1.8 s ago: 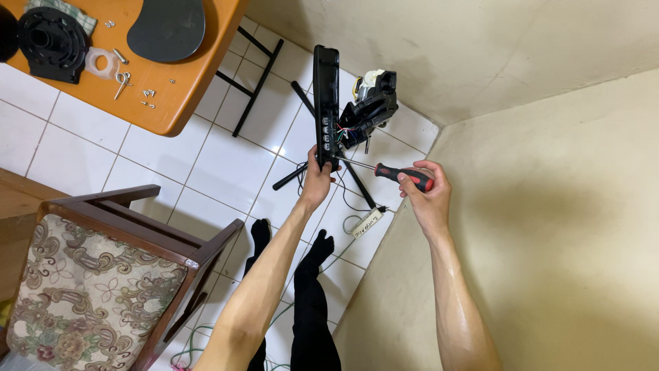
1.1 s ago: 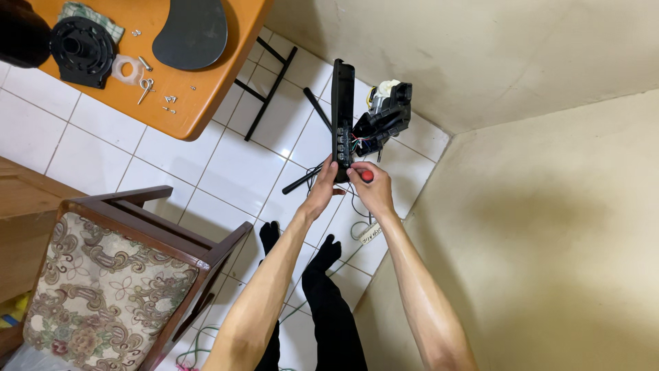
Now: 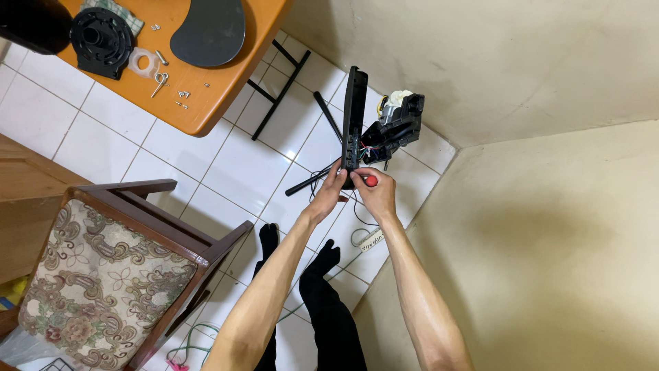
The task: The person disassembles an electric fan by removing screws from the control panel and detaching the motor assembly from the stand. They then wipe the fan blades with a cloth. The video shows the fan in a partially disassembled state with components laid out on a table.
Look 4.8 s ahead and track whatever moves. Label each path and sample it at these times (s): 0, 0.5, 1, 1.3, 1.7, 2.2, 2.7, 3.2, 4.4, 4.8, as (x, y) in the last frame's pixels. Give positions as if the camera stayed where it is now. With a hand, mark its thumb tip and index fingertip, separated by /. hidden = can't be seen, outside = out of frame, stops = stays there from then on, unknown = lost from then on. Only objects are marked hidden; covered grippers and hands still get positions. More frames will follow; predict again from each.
red and black screwdriver: (370, 182) (377, 181) (390, 183) (363, 187) (249, 122) (197, 91) (241, 114) (317, 177) (359, 191) (370, 179)
black control panel cover: (353, 124) (345, 125) (340, 131) (323, 125) (323, 125) (323, 125) (323, 125) (323, 125) (333, 125) (344, 121)
left hand: (344, 171)/(345, 159) (342, 171)/(345, 159) (348, 156)/(348, 149) (320, 138)/(318, 132) (211, 111)/(212, 99) (143, 69)/(141, 52) (173, 86)/(172, 67) (278, 139)/(285, 115) (339, 115)/(346, 118) (347, 135)/(352, 106)
right hand: (354, 174)/(354, 171) (361, 174)/(359, 173) (374, 170)/(376, 169) (346, 177)/(346, 177) (230, 116)/(236, 117) (183, 83)/(187, 79) (225, 102)/(230, 95) (312, 158)/(320, 154) (351, 170)/(379, 166) (362, 157)/(395, 161)

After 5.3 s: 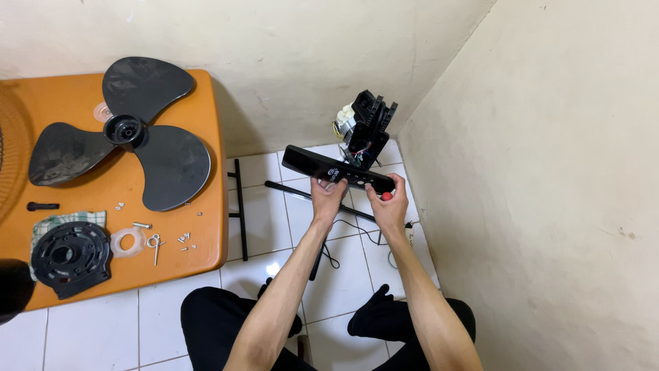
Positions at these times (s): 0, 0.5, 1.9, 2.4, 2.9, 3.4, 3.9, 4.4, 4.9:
red and black screwdriver: (386, 197) (375, 223) (217, 291) (238, 235) (237, 206) (226, 186) (216, 170) (280, 201) (344, 234)
black control panel cover: (339, 171) (322, 180) (149, 232) (185, 183) (200, 162) (195, 143) (187, 132) (197, 133) (197, 133)
black three-blade fan propeller: (125, 131) (125, 131) (125, 131) (125, 131) (104, 141) (109, 141) (98, 140) (105, 140) (105, 140)
left hand: (346, 180)/(328, 170) (326, 193)/(314, 178) (145, 244)/(132, 221) (145, 259)/(112, 235) (172, 199)/(152, 174) (190, 195)/(181, 165) (176, 200)/(168, 169) (231, 217)/(220, 194) (314, 233)/(297, 208)
right hand: (369, 186)/(387, 177) (360, 209)/(363, 200) (183, 296)/(187, 257) (202, 238)/(218, 207) (204, 207)/(222, 184) (197, 187)/(215, 167) (193, 168)/(202, 155) (269, 209)/(269, 182) (368, 228)/(367, 230)

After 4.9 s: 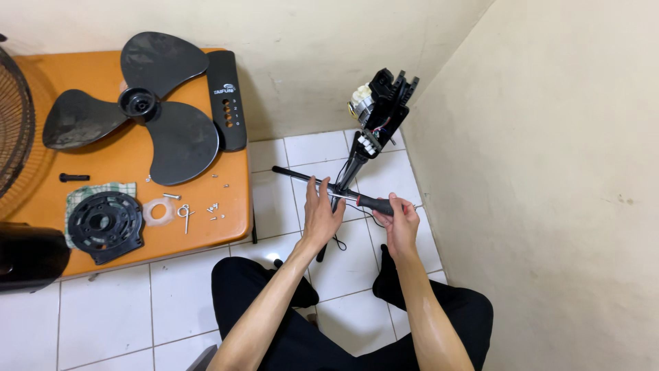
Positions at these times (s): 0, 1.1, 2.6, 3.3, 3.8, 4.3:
red and black screwdriver: (371, 203) (362, 209) (260, 200) (256, 190) (230, 168) (233, 172)
left hand: (342, 201)/(325, 178) (334, 220)/(341, 197) (227, 227)/(209, 208) (208, 228)/(187, 210) (208, 225)/(187, 207) (235, 219)/(219, 198)
right hand: (395, 196)/(392, 199) (340, 226)/(364, 203) (256, 204)/(260, 193) (256, 203)/(256, 187) (230, 175)/(236, 164) (272, 181)/(272, 175)

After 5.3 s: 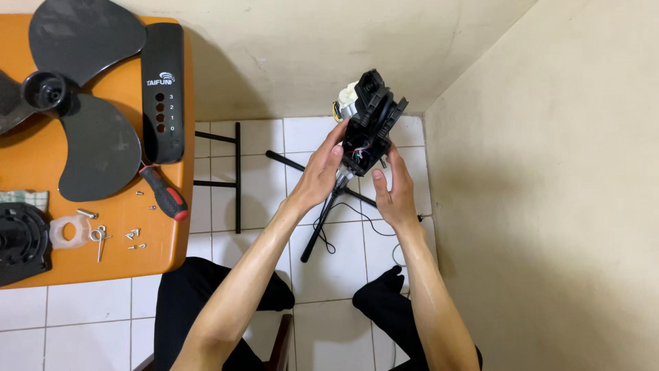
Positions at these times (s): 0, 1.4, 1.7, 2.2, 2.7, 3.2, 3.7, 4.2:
fan motor and black neck housing assembly: (369, 122) (376, 123) (380, 123) (369, 115) (347, 134) (328, 105) (315, 104) (327, 98)
black fan stand with cross base: (338, 188) (338, 188) (338, 188) (338, 188) (339, 206) (328, 174) (321, 175) (323, 179)
left hand: (338, 144)/(346, 119) (352, 127)/(367, 113) (355, 130)/(369, 116) (331, 141)/(331, 111) (365, 185)/(350, 162) (342, 149)/(332, 133) (332, 142)/(321, 128) (339, 140)/(325, 118)
right hand: (375, 168)/(388, 141) (378, 153)/(389, 132) (379, 153)/(383, 144) (413, 170)/(416, 151) (335, 178)/(335, 165) (321, 159)/(317, 150) (304, 147)/(307, 139) (312, 141)/(323, 127)

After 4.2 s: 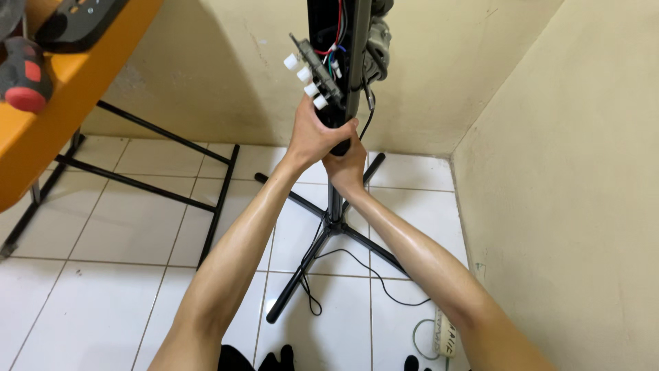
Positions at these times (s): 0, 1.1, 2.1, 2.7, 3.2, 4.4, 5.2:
fan motor and black neck housing assembly: (340, 57) (338, 18) outside outside outside outside outside
black fan stand with cross base: (335, 211) (334, 193) (333, 189) (330, 188) (326, 190) (343, 195) (341, 205)
left hand: (354, 121)/(336, 91) (352, 87)/(342, 52) (355, 72)/(341, 38) (356, 58)/(336, 15) (354, 48)/outside (324, 120)/(347, 92) (365, 156)/(370, 128)
right hand: (320, 144)/(336, 127) (333, 151)/(339, 127) (350, 129)/(343, 135) (353, 128)/(338, 139) (350, 132)/(339, 146) (338, 81)/(342, 77) (359, 57)/(364, 51)

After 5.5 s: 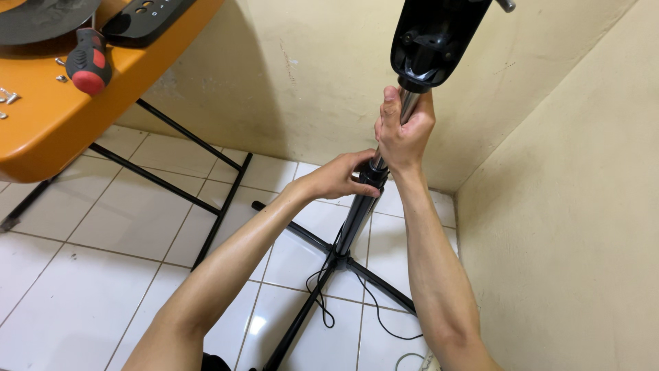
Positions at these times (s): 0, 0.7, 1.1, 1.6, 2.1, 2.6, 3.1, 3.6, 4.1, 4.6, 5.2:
fan motor and black neck housing assembly: (435, 36) (425, 23) (427, 4) (425, 16) (411, 23) (420, 9) (409, 18) (436, 10) outside (536, 83) (429, 190)
black fan stand with cross base: (351, 227) (357, 221) (356, 211) (348, 214) (348, 217) (349, 221) (349, 224) (350, 225) (356, 223) stops
left hand: (378, 196)/(386, 163) (370, 191)/(381, 147) (444, 80)/outside (416, 89)/(404, 28) (418, 77)/(396, 19) (412, 79)/(404, 31) (419, 72)/outside (447, 54)/outside (496, 77)/(477, 1) (481, 158)/(471, 108) (413, 238)/(401, 214)
right hand: (388, 89)/(396, 85) (378, 93)/(389, 85) (373, 103)/(386, 102) (357, 121)/(369, 133) (365, 120)/(365, 142) (362, 122)/(364, 143) (355, 145)/(371, 152) (359, 135)/(368, 157) (496, 152)/(490, 152) (557, 128)/(507, 125) (476, 209)/(502, 207)

